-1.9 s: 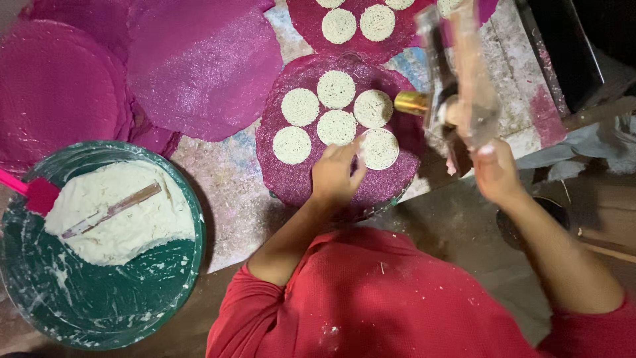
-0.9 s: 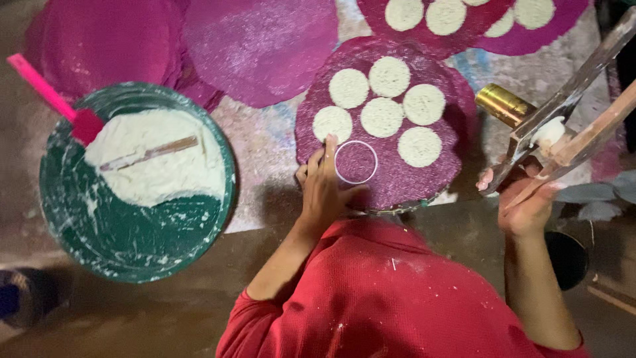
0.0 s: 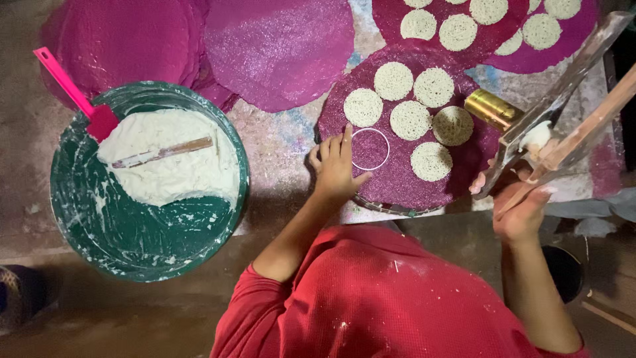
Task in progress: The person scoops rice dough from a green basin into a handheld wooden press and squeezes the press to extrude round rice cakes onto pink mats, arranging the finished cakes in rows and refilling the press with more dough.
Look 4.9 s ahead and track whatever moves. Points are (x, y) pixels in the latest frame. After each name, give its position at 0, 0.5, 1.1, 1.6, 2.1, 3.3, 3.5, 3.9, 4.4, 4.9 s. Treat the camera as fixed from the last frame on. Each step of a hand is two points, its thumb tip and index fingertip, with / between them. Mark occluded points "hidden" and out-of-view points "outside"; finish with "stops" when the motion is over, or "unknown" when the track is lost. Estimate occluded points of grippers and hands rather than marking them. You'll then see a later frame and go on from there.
wooden dough press with brass cylinder: (534, 137) (494, 129) (382, 124) (388, 117) (383, 129) (502, 119) (538, 124) (523, 127) (303, 283) (199, 309)
white plastic ring mold: (369, 149) (377, 145) (374, 148) (374, 148) (374, 148) (377, 145) (389, 174) (395, 185) (392, 187) (390, 188)
left hand: (374, 176)/(346, 124) (392, 161)/(359, 110) (282, 82)/(305, 97) (307, 74)/(319, 89) (308, 89)/(319, 99) (391, 163)/(357, 126) (398, 199)/(373, 158) (404, 211)/(383, 160) (293, 270)/(299, 262) (170, 295)/(178, 278)
right hand: (555, 191)/(518, 162) (515, 172)/(473, 166) (410, 134)/(431, 156) (418, 127)/(434, 134) (416, 131)/(433, 155) (531, 172)/(484, 164) (560, 177)/(512, 168) (524, 184)/(500, 173) (334, 270)/(324, 225) (226, 295)/(246, 268)

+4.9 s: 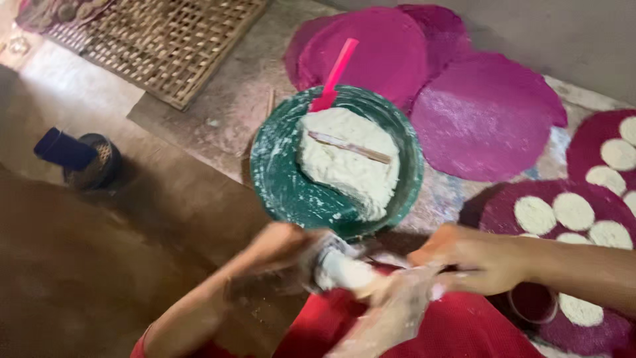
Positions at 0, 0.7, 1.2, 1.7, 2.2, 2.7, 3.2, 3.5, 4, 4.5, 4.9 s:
wooden dough press with brass cylinder: (358, 283) (297, 164) (302, 148) (299, 137) (328, 154) (288, 152) (287, 149) (307, 158) (343, 187) (343, 176) (312, 146)
flat wooden dough stick: (349, 147) (352, 146) (342, 141) (337, 157) (343, 167) (350, 183) (381, 211) (397, 194) (358, 197) (351, 184) (344, 173)
scoop of white rice dough: hidden hidden hidden hidden hidden (365, 205) (369, 215) (361, 199) (343, 194) (344, 182) (320, 156)
left hand: (316, 254)/(328, 245) (302, 192)/(301, 185) (313, 170)/(311, 154) (313, 158)/(304, 131) (328, 174)/(313, 134) (299, 163)/(285, 141) (299, 159)/(287, 141) (314, 164)/(308, 141) (358, 208)/(353, 191) (351, 194)/(350, 165) (321, 156)/(308, 130)
right hand: (438, 290)/(442, 279) (366, 164)/(364, 145) (380, 169)/(366, 142) (366, 180)/(354, 158) (363, 184)/(361, 174) (381, 183)/(363, 176) (409, 206)/(388, 209) (415, 193)/(397, 192) (380, 206)/(376, 197) (369, 198)/(368, 191) (362, 189)/(350, 167)

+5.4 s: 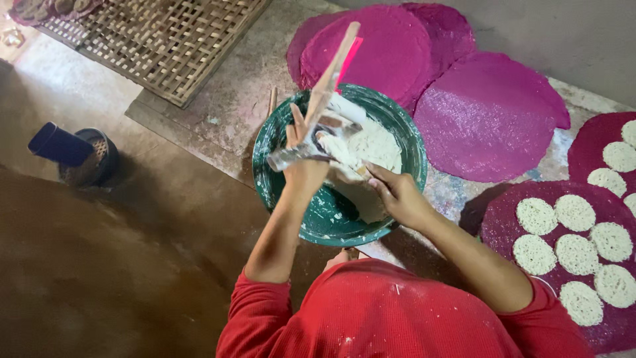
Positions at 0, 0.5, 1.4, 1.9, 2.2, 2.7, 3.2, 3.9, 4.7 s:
wooden dough press with brass cylinder: (320, 127) (478, 179) (582, 249) outside outside (579, 263) (547, 255) (532, 248) (537, 246)
flat wooden dough stick: (358, 171) (366, 165) (381, 152) stops
dark round woven lattice tray: hidden hidden hidden (552, 260) (557, 258) (571, 262) stops
left hand: (324, 137)/(293, 109) (429, 218)/(434, 216) (531, 258)/(542, 199) (472, 234)/(473, 203) (518, 199)/(514, 179) (522, 185)/(534, 190) (491, 183)/(499, 192) (486, 173)/(496, 186) (497, 169)/(515, 177)
right hand: (376, 185)/(367, 167) (548, 160)/(492, 116) (599, 346)/(569, 289) outside outside/(635, 292) (612, 299)/(594, 340) (580, 279)/(579, 332) (563, 275)/(557, 313) (578, 286)/(557, 284)

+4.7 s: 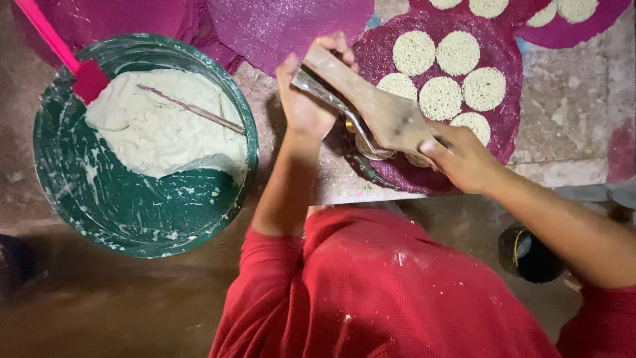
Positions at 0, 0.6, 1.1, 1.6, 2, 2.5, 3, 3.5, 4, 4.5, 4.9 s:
wooden dough press with brass cylinder: (383, 119) (553, 140) (548, 141) (548, 138) (556, 137) (567, 136) (563, 119) (448, 23) (258, 42) (269, 39) (269, 39)
white plastic ring mold: (376, 142) (385, 140) (382, 137) (381, 138) (367, 97) (371, 60) (361, 102) (295, 143) (291, 158) stops
dark magenta mesh mat with rice cakes: (435, 99) (435, 99) (435, 99) (435, 99) (435, 99) (435, 99) (435, 112) (447, 114) (447, 114) (441, 117) (585, 86)
dark round woven lattice tray: (425, 111) (425, 111) (425, 111) (425, 111) (425, 111) (425, 111) (426, 125) (433, 125) stops
left hand: (303, 59)/(326, 57) (386, 160)/(393, 153) (375, 137)/(373, 134) (384, 164)/(370, 107) (374, 129)/(347, 65) (378, 86)/(356, 8) (346, 124)/(334, 98) (286, 129)/(282, 120) (330, 140)/(329, 122) (352, 98)/(344, 96) (495, 37)/(483, 31)
right hand: (429, 140)/(423, 140) (572, 206)/(521, 191) (560, 207)/(518, 190) (558, 204)/(509, 178) (561, 201)/(508, 173) (571, 203)/(518, 164) (569, 176)/(526, 149) (433, 94)/(436, 90) (281, 80)/(279, 67) (517, 106)/(527, 104) outside

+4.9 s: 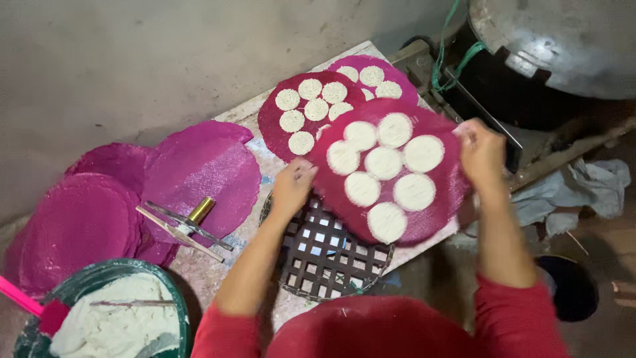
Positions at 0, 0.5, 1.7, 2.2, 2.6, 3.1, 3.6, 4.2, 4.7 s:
wooden dough press with brass cylinder: (187, 227) (187, 227) (301, 167) (504, 188) (466, 180) (391, 179) (386, 171) (390, 180) (288, 236)
white plastic ring mold: (231, 307) (231, 307) (231, 307) (231, 307) (231, 307) (231, 307) (231, 307) (241, 275) hidden
dark magenta mesh mat with rice cakes: (388, 169) (401, 145) stops
dark round woven lattice tray: (328, 239) (328, 239) (328, 239) (328, 239) (328, 239) (317, 225) (296, 223) stops
light pink-purple round mesh mat: (202, 184) (202, 184) (196, 189) (270, 174) (324, 213) (311, 215) (288, 215) stops
left hand: (317, 168)/(311, 166) (339, 141)/(335, 136) (228, 217)/(225, 211) (295, 220)/(299, 212) (358, 271)/(360, 255) (270, 251)/(257, 238) (254, 254)/(240, 245) (243, 301)/(243, 297) (213, 225)/(223, 202)
right hand: (457, 129)/(456, 126) (446, 115)/(458, 99) (314, 220)/(317, 193) (468, 235)/(498, 212) (436, 226)/(466, 208) (367, 217)/(391, 190) (361, 205)/(391, 182) (393, 224)/(387, 195) (323, 223)/(334, 244)

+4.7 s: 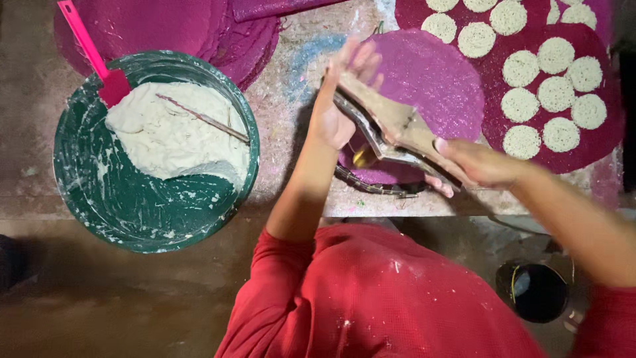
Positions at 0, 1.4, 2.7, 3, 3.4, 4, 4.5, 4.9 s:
wooden dough press with brass cylinder: (396, 131) (403, 97) (476, 101) (309, 211) (230, 283) (226, 155) (214, 118) (221, 134)
small partly formed rice cake: hidden (369, 143) (369, 143) (369, 143) (369, 143) (369, 143) (326, 130) (370, 145)
left hand: (333, 75)/(352, 53) (343, 99)/(358, 97) (343, 144)/(365, 126) (315, 209)/(336, 185) (228, 273)/(229, 250) (233, 185)/(234, 177) (244, 143)/(229, 122) (246, 157)/(240, 144)
right hand: (441, 139)/(429, 165) (446, 101)/(454, 132) (499, 147)/(461, 156) (364, 228)/(374, 173) (272, 270)/(279, 244) (226, 127)/(186, 76) (311, 141)/(305, 126) (369, 142)/(365, 137)

